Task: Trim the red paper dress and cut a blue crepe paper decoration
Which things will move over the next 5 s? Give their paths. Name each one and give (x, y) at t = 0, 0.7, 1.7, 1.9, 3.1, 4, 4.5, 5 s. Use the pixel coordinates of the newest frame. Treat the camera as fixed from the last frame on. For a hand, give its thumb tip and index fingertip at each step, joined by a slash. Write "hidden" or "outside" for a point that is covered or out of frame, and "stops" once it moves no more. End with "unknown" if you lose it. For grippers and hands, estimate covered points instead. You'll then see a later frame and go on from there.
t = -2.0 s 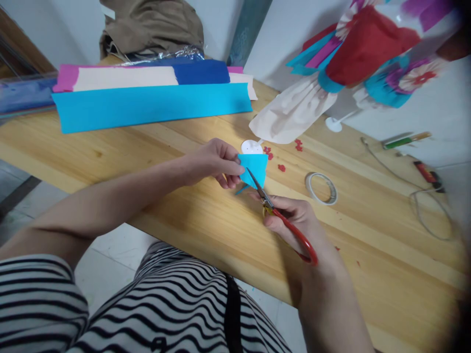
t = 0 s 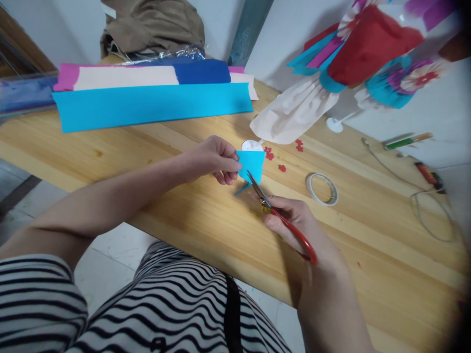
left hand: (242, 169)/(235, 175) (245, 171)/(239, 178) (243, 172)/(241, 182) (242, 173)/(240, 182) (240, 173)/(242, 182) (246, 172)/(246, 182) (247, 172)/(246, 181) (244, 170)/(242, 178)
right hand: (254, 219)/(246, 215) (251, 213)/(248, 214) (246, 212)/(238, 201) (245, 213)/(237, 199) (241, 215)/(240, 196) stops

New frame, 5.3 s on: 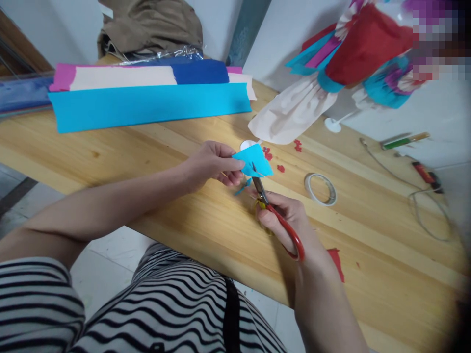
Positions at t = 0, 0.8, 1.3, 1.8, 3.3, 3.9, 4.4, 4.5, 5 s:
scissors with red and yellow handles: (266, 204) (305, 187) (305, 188) (303, 190) (273, 204) (266, 203) stops
small blue crepe paper piece: (254, 161) (259, 158) (264, 177) (263, 178) (259, 162) (256, 167) (257, 167) (259, 168) (260, 170)
left hand: (245, 166)/(241, 175) (249, 165)/(247, 173) (253, 182)/(250, 191) (249, 181)/(246, 191) (249, 167)/(240, 179) (246, 174)/(246, 181) (250, 175)/(248, 182) (248, 174)/(246, 183) (249, 177)/(247, 186)
right hand: (249, 213)/(241, 205) (275, 194)/(277, 180) (268, 189)/(285, 173) (266, 190)/(286, 171) (251, 219)/(266, 220) (240, 211)/(261, 217) (246, 207)/(254, 209) (245, 207)/(253, 211) (252, 206)/(251, 213)

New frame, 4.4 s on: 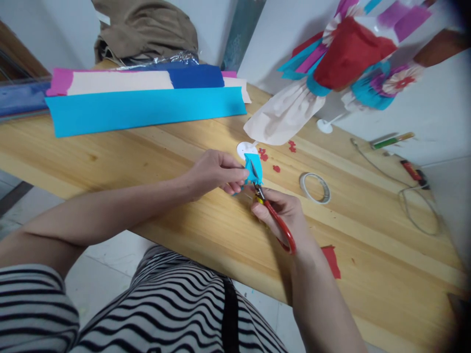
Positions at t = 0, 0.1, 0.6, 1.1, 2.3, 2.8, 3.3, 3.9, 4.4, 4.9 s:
scissors with red and yellow handles: (263, 200) (264, 200) (263, 200) (263, 199) (262, 201) (263, 200) (264, 200) (265, 200) (293, 189) (285, 189)
small blue crepe paper piece: (253, 168) (255, 168) (256, 170) (257, 172) (254, 172) (255, 170) (254, 172) (253, 170) (249, 153) (257, 191)
left hand: (247, 175)/(245, 182) (245, 175)/(242, 183) (246, 177)/(244, 186) (248, 179)/(250, 187) (248, 178)/(244, 183) (245, 180)/(243, 187) (243, 177)/(242, 185) (247, 177)/(242, 184) (243, 160)/(237, 167) (248, 197)/(244, 200)
right hand: (243, 206)/(251, 209) (243, 206)/(250, 210) (249, 205)/(249, 213) (254, 204)/(248, 212) (245, 209)/(241, 209) (246, 209)/(249, 217) unknown

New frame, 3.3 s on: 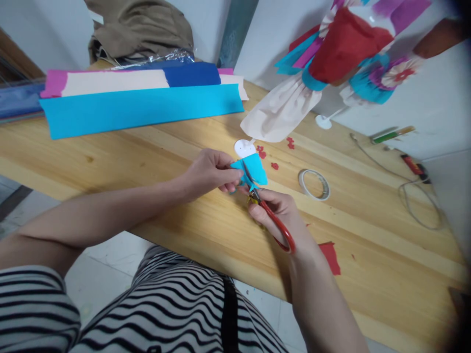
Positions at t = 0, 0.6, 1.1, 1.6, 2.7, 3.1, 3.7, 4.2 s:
scissors with red and yellow handles: (261, 198) (262, 198) (290, 186) (282, 187) (290, 192) (282, 194) (304, 193) (277, 196)
small blue crepe paper piece: (251, 170) (249, 168) (245, 151) (254, 189) (260, 195) (258, 195) (248, 216) (249, 221)
left hand: (240, 175)/(239, 183) (244, 175)/(239, 183) (239, 158)/(234, 165) (245, 196)/(241, 198) (246, 207)/(242, 210) (244, 207)/(240, 210) (241, 229)/(237, 225) (244, 231)/(238, 232)

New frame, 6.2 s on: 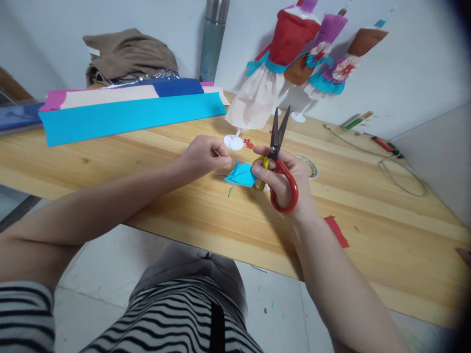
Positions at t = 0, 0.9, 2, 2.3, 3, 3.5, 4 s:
scissors with red and yellow handles: (274, 157) (268, 159) (262, 161) (262, 160) (264, 161) (272, 156) (269, 158)
left hand: (228, 162)/(222, 161) (239, 170)/(235, 175) (234, 181)/(228, 180) (230, 177)/(230, 178) (231, 180)/(231, 179) (229, 173)/(230, 174) (239, 158)/(232, 165)
right hand: (245, 169)/(253, 154) (237, 171)/(250, 156) (236, 173)/(245, 158) (238, 172)/(244, 157) (238, 172)/(246, 158) (245, 167)/(254, 153) (240, 169)/(252, 154)

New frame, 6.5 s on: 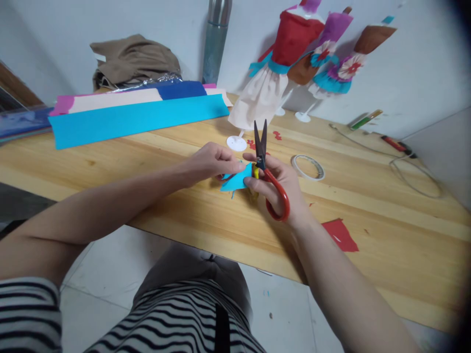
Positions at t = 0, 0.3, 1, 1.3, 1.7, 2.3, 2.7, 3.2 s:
small blue crepe paper piece: (238, 179) (238, 178) (243, 174) (244, 162) (245, 174) (249, 158) (246, 158) (245, 158)
left hand: (241, 169)/(229, 178) (237, 174)/(231, 181) (247, 185)/(240, 182) (238, 165)/(232, 171) (232, 162)/(242, 163) (250, 170)/(246, 173) (249, 170)/(247, 169) (250, 168)/(246, 169)

